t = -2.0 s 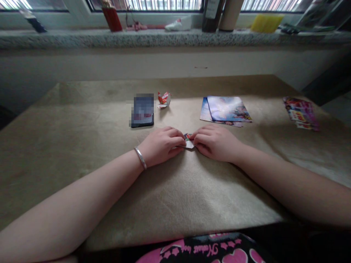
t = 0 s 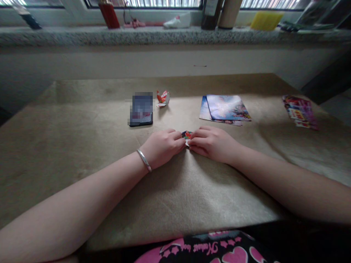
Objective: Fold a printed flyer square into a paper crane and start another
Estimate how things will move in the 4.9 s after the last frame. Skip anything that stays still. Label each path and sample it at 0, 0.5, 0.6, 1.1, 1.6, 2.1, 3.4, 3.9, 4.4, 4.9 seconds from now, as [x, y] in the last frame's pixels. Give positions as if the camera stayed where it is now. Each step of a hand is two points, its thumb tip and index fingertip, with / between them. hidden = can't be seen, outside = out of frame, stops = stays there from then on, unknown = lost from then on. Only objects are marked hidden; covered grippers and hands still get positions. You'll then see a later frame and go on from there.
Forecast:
left hand: [186, 146]/[179, 146] [183, 147]/[181, 144] [181, 146]/[184, 144] [181, 146]/[185, 143] [182, 145]/[183, 143] [182, 145]/[189, 143] [182, 144]/[186, 141] [183, 144]/[183, 143] [183, 146]/[184, 147] [183, 146]/[187, 143]
right hand: [190, 149]/[190, 147] [191, 143]/[191, 144] stops

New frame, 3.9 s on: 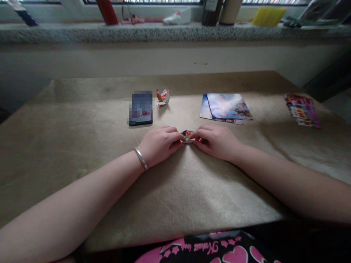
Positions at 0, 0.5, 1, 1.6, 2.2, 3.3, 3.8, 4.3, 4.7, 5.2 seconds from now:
left hand: [183, 143]/[183, 142] [183, 145]/[184, 146] [183, 145]/[188, 142] [184, 144]/[187, 142] [184, 143]/[189, 142] [174, 147]/[178, 147] [172, 147]/[178, 148] [172, 149]/[177, 149] [178, 145]/[181, 142] [182, 144]/[187, 141]
right hand: [195, 142]/[192, 140] [193, 143]/[193, 143] [193, 142]/[192, 143] [194, 142]/[193, 143] [194, 142]/[191, 143] [202, 143]/[196, 146] [205, 142]/[199, 146] [206, 144]/[202, 147] [206, 141]/[201, 143] [200, 136]/[193, 132]

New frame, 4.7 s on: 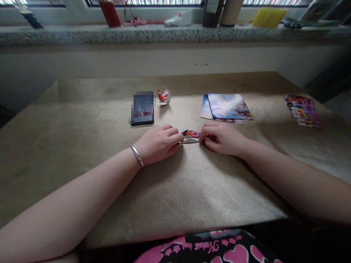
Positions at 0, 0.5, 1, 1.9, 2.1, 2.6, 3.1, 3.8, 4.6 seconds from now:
left hand: [179, 144]/[182, 141] [183, 143]/[188, 141] [181, 140]/[185, 140] [192, 161]/[185, 138] [186, 153]/[187, 139] [179, 141]/[186, 139] [185, 141]/[186, 140] [183, 142]/[181, 142] [180, 144]/[186, 141]
right hand: [206, 140]/[201, 142] [201, 135]/[194, 132] [202, 138]/[196, 139] [196, 140]/[192, 139] [196, 140]/[192, 138] [196, 142]/[193, 140] [194, 143]/[192, 141] [191, 145]/[191, 142] [192, 139]/[193, 140]

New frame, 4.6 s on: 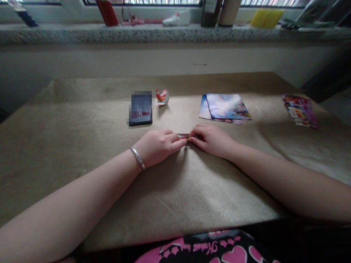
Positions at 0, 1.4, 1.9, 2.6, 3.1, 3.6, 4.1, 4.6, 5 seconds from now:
left hand: [178, 145]/[184, 142] [181, 143]/[185, 141] [181, 143]/[184, 141] [181, 142]/[183, 143] [180, 143]/[182, 143] [177, 143]/[181, 146] [175, 144]/[179, 147] [172, 145]/[179, 147] [179, 147]/[186, 142]
right hand: [190, 139]/[191, 141] [194, 140]/[192, 142] [194, 141]/[193, 142] [194, 141]/[191, 143] [193, 142]/[193, 145] [196, 142]/[194, 144] [201, 142]/[198, 145] [206, 143]/[202, 146] [199, 145]/[193, 144]

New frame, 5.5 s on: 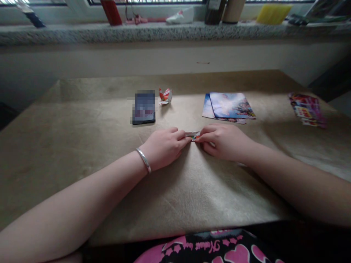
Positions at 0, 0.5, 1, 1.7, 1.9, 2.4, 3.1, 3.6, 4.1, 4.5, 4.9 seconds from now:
left hand: [183, 148]/[190, 141] [182, 145]/[189, 144] [185, 140]/[189, 131] [185, 139]/[184, 140] [185, 137]/[185, 137] [186, 135]/[185, 136] [185, 136]/[184, 135] [187, 139]/[185, 139] [184, 139]/[182, 141] stops
right hand: [203, 144]/[198, 145] [201, 144]/[198, 143] [193, 142]/[194, 141] [194, 138]/[193, 138] [194, 136]/[192, 137] [193, 133]/[191, 134] [192, 134]/[191, 134] [192, 139]/[192, 138] [191, 140]/[192, 141] [192, 138]/[194, 140] [204, 138]/[206, 140]

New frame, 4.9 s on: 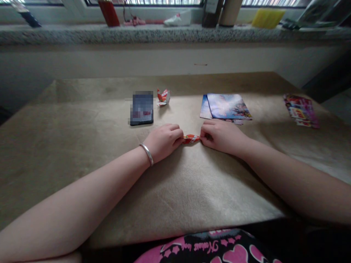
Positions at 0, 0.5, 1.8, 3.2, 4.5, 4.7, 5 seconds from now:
left hand: [184, 139]/[179, 142] [179, 139]/[175, 143] [183, 139]/[182, 140] [183, 146]/[189, 148] [185, 148]/[189, 138] [185, 148]/[190, 137] [185, 148]/[188, 140]
right hand: [203, 137]/[205, 139] [201, 139]/[199, 136] [191, 138]/[190, 139] [194, 137]/[192, 138] [193, 137]/[189, 130] [193, 134]/[188, 127] [194, 137]/[191, 136]

